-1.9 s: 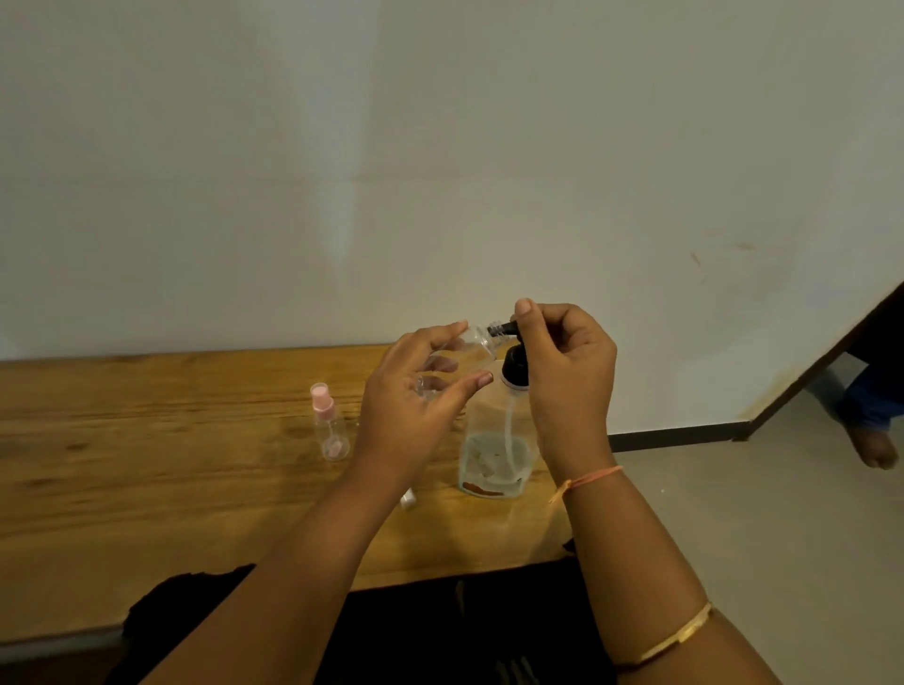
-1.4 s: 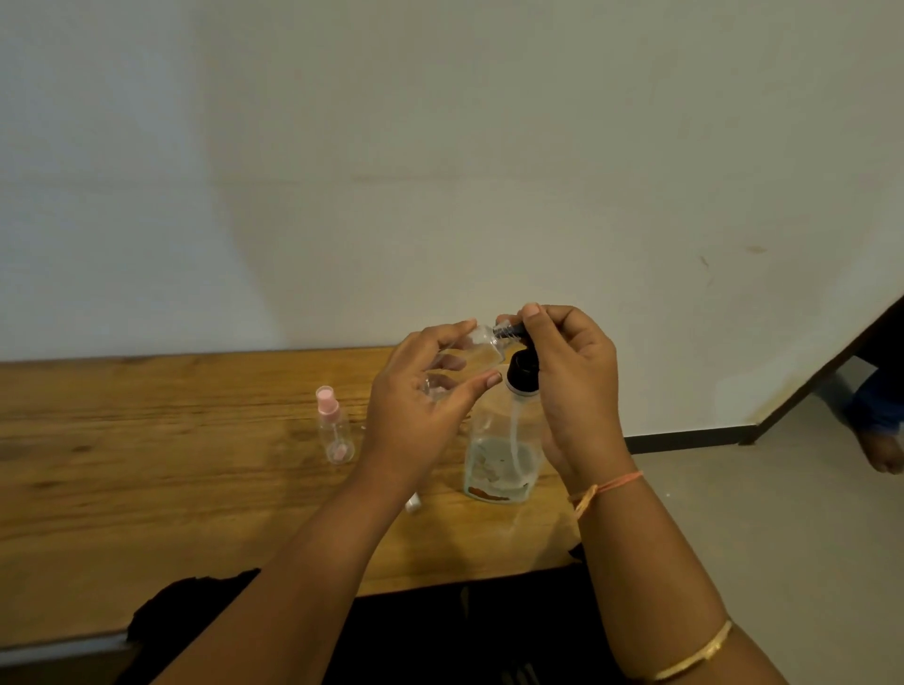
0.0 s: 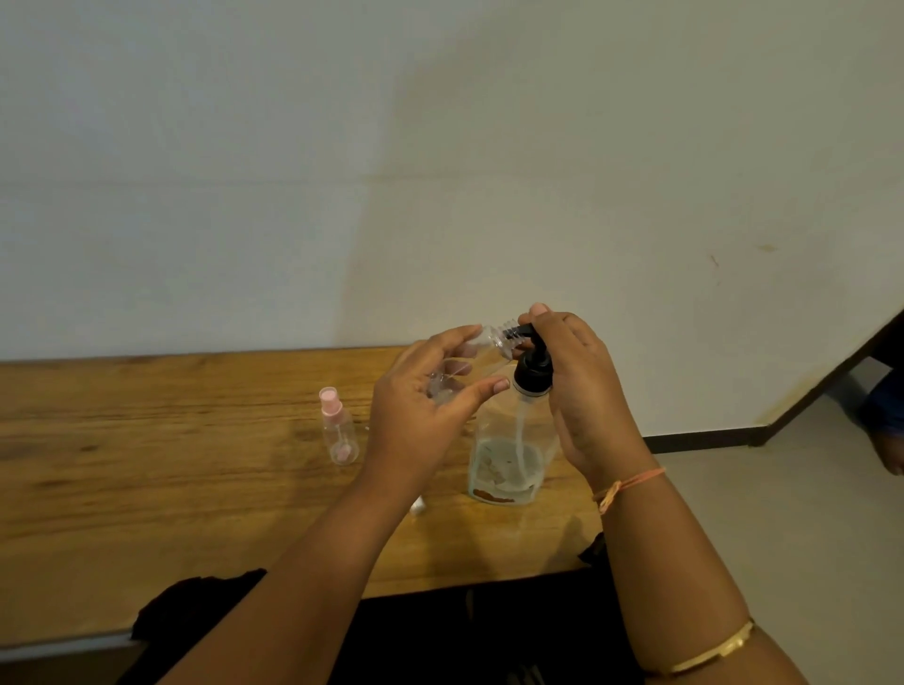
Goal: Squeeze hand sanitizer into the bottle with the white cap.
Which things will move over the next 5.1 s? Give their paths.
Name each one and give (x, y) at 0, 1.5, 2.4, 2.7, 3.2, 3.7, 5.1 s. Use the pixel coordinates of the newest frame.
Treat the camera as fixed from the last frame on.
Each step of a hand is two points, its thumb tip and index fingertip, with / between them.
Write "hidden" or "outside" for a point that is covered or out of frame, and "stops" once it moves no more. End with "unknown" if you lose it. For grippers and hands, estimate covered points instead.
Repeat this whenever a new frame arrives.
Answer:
left hand: (509, 382)/(482, 322) (500, 386)/(477, 338) (505, 380)/(478, 341) (503, 387)/(479, 357) (503, 383)/(475, 357) (502, 381)/(474, 355) (503, 384)/(481, 353)
right hand: (534, 305)/(514, 321) (532, 312)/(524, 312) (533, 305)/(527, 314) (528, 311)/(525, 308) (528, 307)/(524, 308) (529, 307)/(522, 312) (524, 310)/(517, 302)

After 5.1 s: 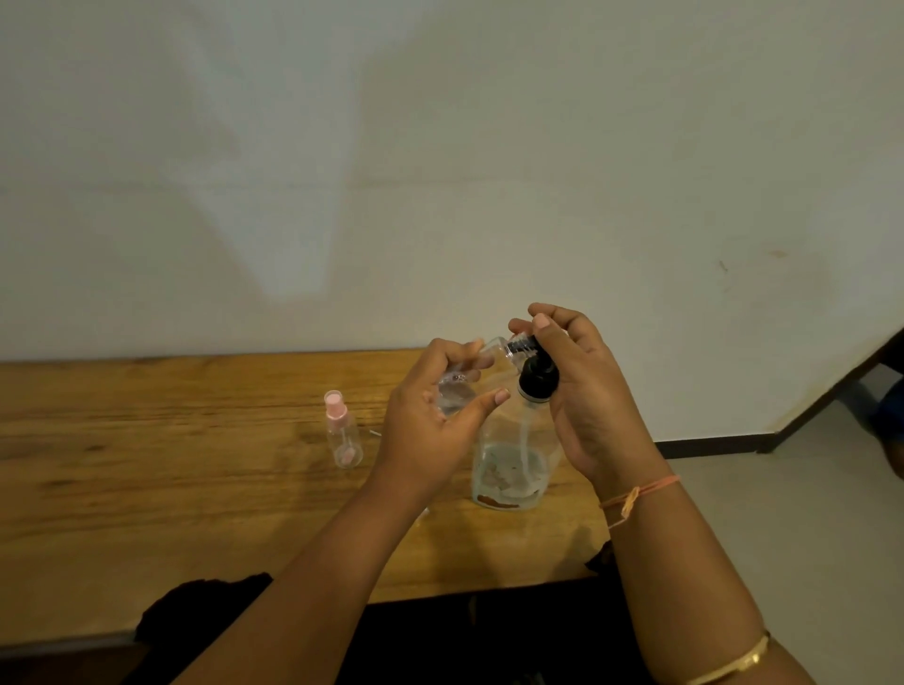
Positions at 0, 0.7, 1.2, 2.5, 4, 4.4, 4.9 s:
right hand: (532, 316)/(525, 309) (533, 317)/(525, 304) (534, 313)/(529, 305) (535, 314)/(537, 298) (522, 318)/(505, 353) (531, 315)/(512, 322) (529, 317)/(505, 316)

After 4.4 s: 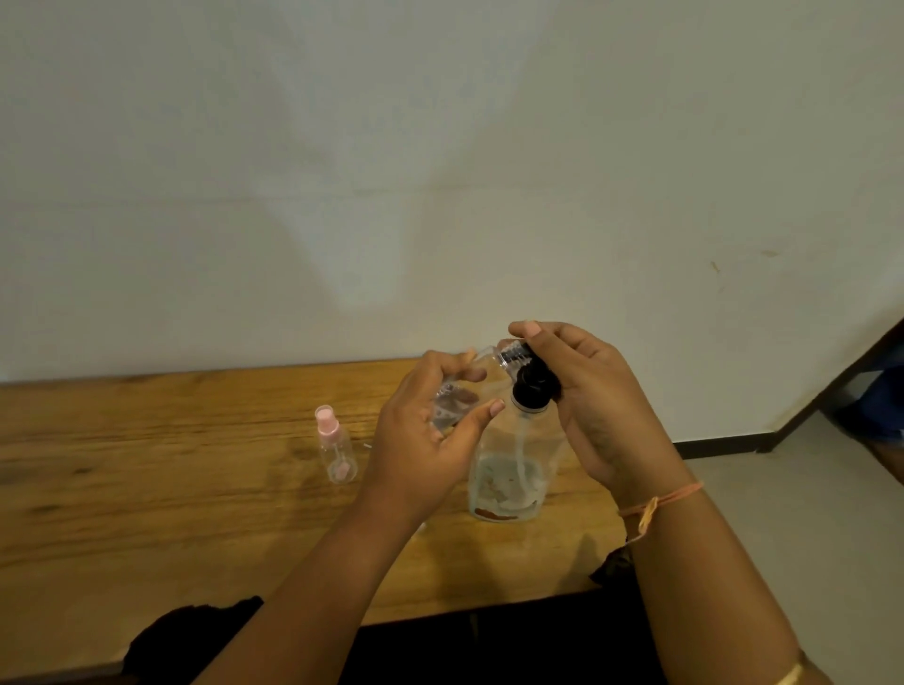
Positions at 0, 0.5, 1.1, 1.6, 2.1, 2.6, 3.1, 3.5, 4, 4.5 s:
left hand: (503, 398)/(481, 371) (501, 401)/(483, 367) (502, 399)/(481, 370) (497, 403)/(480, 371) (498, 401)/(481, 369) (499, 394)/(478, 367) (507, 397)/(485, 365) (501, 393)/(480, 371) (500, 395)/(481, 352) (501, 395)/(490, 341)
right hand: (523, 324)/(504, 331) (521, 326)/(497, 324) (534, 322)/(503, 318) (534, 328)/(502, 324) (536, 326)/(502, 321) (537, 319)/(506, 308) (538, 320)/(500, 317) (529, 322)/(498, 324) (519, 325)/(509, 313) (525, 322)/(515, 316)

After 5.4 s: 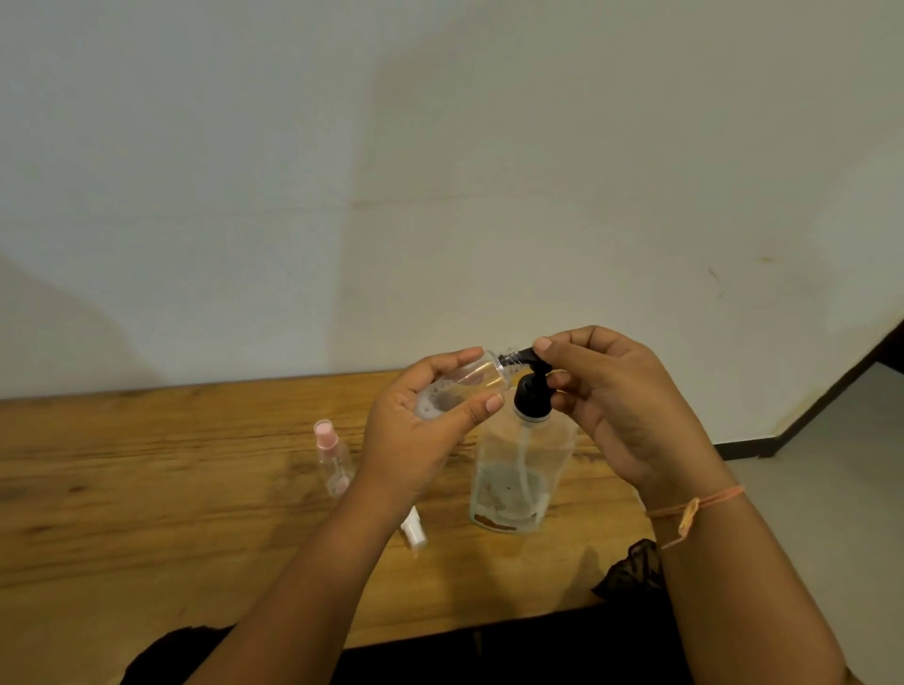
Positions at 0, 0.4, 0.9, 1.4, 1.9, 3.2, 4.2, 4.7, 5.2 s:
right hand: (532, 342)/(539, 346) (524, 348)/(535, 352) (529, 339)/(522, 327) (524, 336)/(537, 313) (530, 338)/(539, 306) (538, 328)/(525, 300) (529, 332)/(494, 307) (529, 333)/(485, 317) (529, 335)/(484, 325)

